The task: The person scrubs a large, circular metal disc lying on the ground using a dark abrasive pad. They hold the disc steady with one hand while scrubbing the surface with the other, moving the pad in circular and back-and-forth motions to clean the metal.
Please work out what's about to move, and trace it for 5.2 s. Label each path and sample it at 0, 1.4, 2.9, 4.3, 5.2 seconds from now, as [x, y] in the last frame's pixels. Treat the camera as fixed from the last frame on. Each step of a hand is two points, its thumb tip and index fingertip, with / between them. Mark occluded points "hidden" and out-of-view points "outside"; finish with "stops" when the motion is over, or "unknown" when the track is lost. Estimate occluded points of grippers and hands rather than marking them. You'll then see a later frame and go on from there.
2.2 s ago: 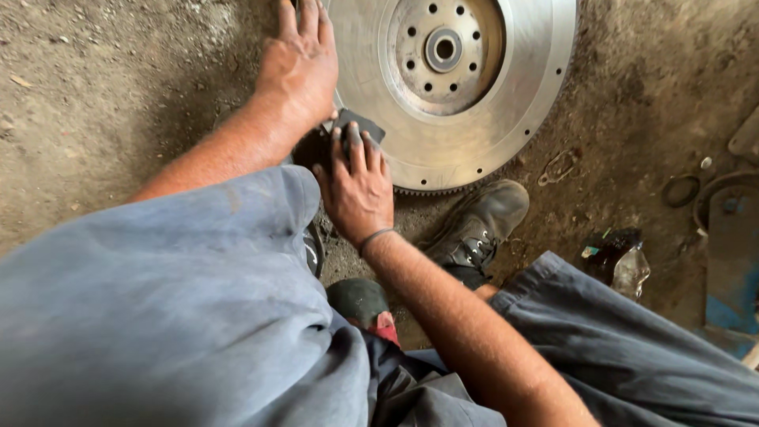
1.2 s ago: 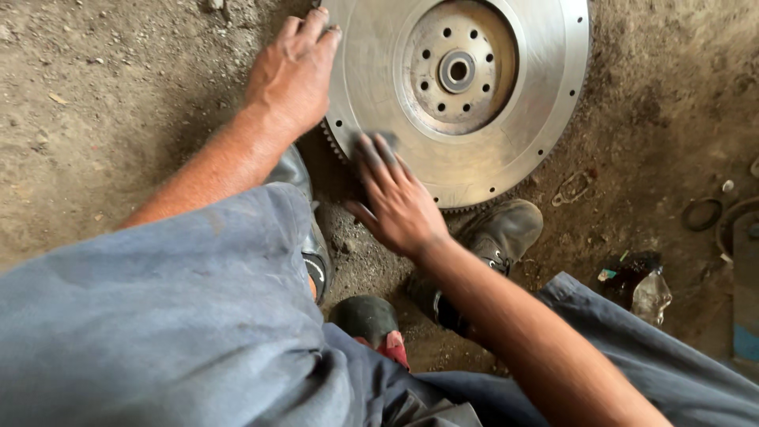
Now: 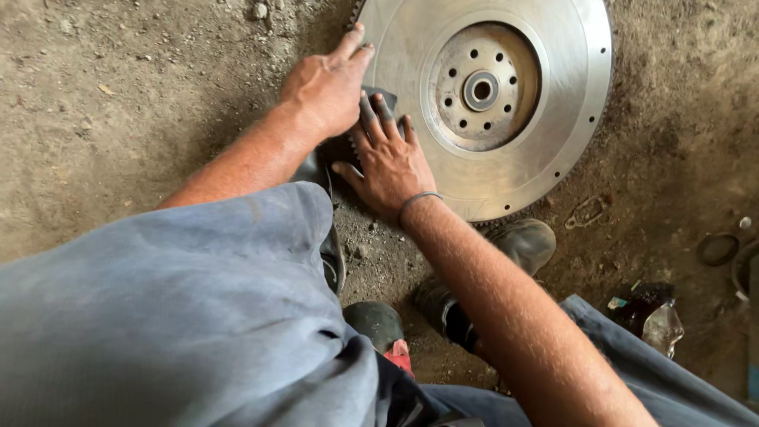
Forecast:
dark abrasive pad: [376, 106] [413, 146] [503, 169] [551, 162] [504, 185]
left hand: [334, 98]/[359, 47] [340, 98]/[363, 42] [352, 131]/[360, 25] [365, 145]/[367, 31] [366, 144]/[368, 32]
right hand: [338, 172]/[357, 116] [370, 191]/[400, 137] [445, 178]/[492, 152] [498, 144]/[558, 147] [450, 173]/[517, 167]

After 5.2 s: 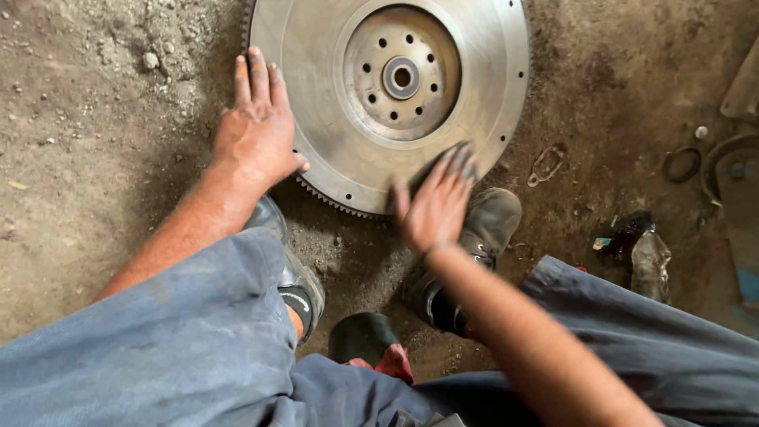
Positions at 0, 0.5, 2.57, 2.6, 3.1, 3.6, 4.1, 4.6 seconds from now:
dark abrasive pad: [453, 165] [486, 116] [360, 195] [366, 199] [314, 165] [289, 145] [318, 157] [359, 206]
left hand: [306, 167]/[268, 59] [309, 162]/[269, 51] [246, 119]/[260, 83] [246, 120]/[259, 85] [242, 123]/[257, 75] unknown
right hand: [398, 169]/[461, 143] [425, 124]/[487, 94] [351, 261]/[341, 201] [353, 262]/[343, 202] [303, 231]/[291, 171] [278, 222]/[272, 160] [299, 224]/[296, 159] [341, 270]/[335, 206]

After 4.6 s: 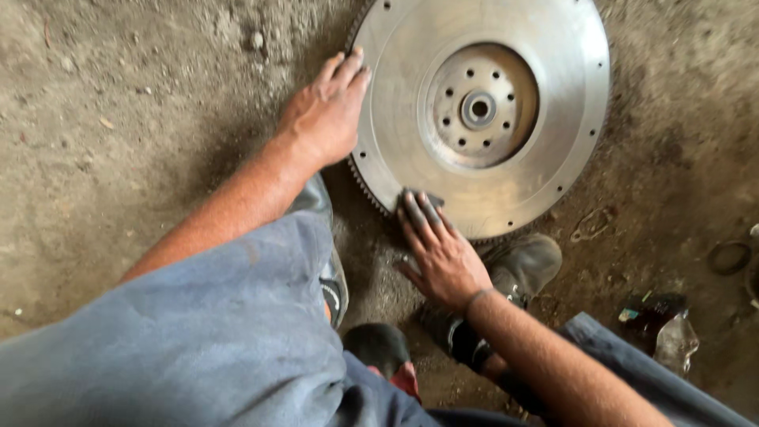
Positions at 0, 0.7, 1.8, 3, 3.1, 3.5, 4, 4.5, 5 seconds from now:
dark abrasive pad: [421, 205] [427, 165] [417, 139] [395, 162] [414, 201] [377, 126] [385, 133] [426, 181] [405, 147]
left hand: [340, 114]/[361, 69] [338, 107]/[361, 55] [340, 113]/[363, 59] [342, 108]/[366, 63] [342, 107]/[365, 61] [346, 106]/[364, 60] [344, 107]/[365, 60] [343, 87]/[330, 68] [350, 97]/[341, 113]
right hand: [389, 260]/[398, 199] [386, 213]/[410, 156] [373, 183]/[402, 128] [362, 218]/[376, 157] [381, 253]/[392, 192] [348, 197]/[360, 136] [356, 196]/[366, 137] [400, 241]/[408, 184] unknown

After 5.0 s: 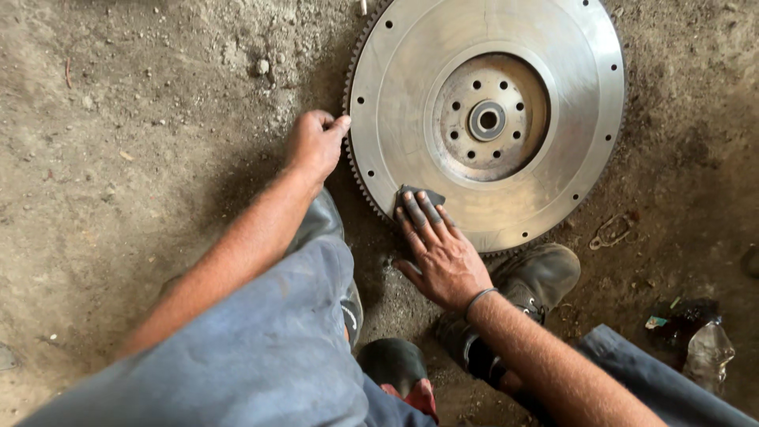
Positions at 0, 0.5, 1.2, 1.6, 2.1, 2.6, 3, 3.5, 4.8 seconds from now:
dark abrasive pad: [402, 168] [379, 133] [377, 141] [402, 193] [399, 194] [379, 153] [372, 133] [379, 158] [386, 166]
left hand: [348, 119]/[341, 134] [354, 39]/[341, 40] [351, 88]/[333, 69] [355, 86]/[335, 73] [357, 87]/[337, 73] [355, 87]/[335, 73] [354, 86]/[335, 73] [355, 88]/[335, 74] [347, 125]/[365, 73]

